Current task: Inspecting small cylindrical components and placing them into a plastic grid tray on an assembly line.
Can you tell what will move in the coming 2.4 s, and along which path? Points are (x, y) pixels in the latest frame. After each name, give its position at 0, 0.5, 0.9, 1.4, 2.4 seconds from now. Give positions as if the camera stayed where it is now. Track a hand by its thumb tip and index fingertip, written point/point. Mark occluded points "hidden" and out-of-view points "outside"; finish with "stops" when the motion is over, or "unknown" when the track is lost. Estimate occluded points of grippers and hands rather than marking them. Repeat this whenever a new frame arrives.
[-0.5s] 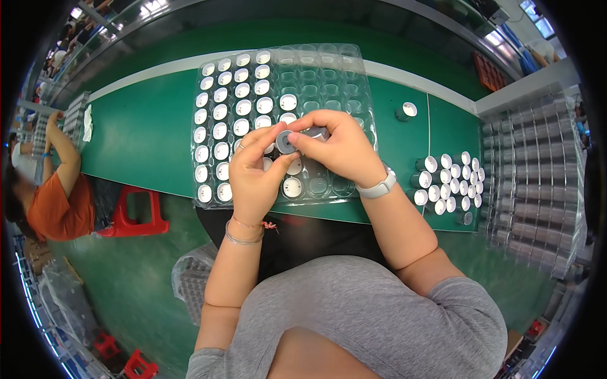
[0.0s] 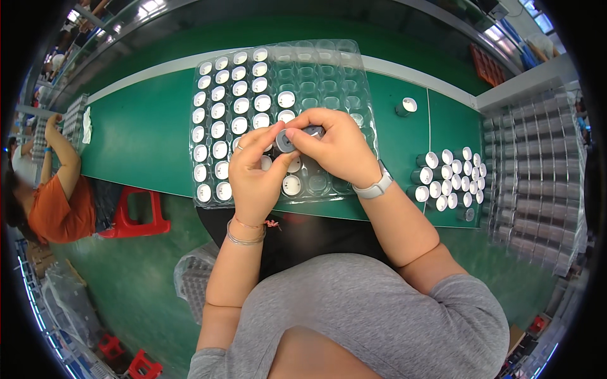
small silver-gray cylinder: (285, 141) (288, 141) (280, 136) (270, 133) (252, 126)
small silver-gray cylinder: (315, 132) (319, 127) (314, 116) (303, 130) (324, 93)
right hand: (290, 132)/(289, 134) (293, 126)/(293, 134) (307, 126)/(295, 100) (298, 144)/(283, 97) (313, 101)/(317, 85)

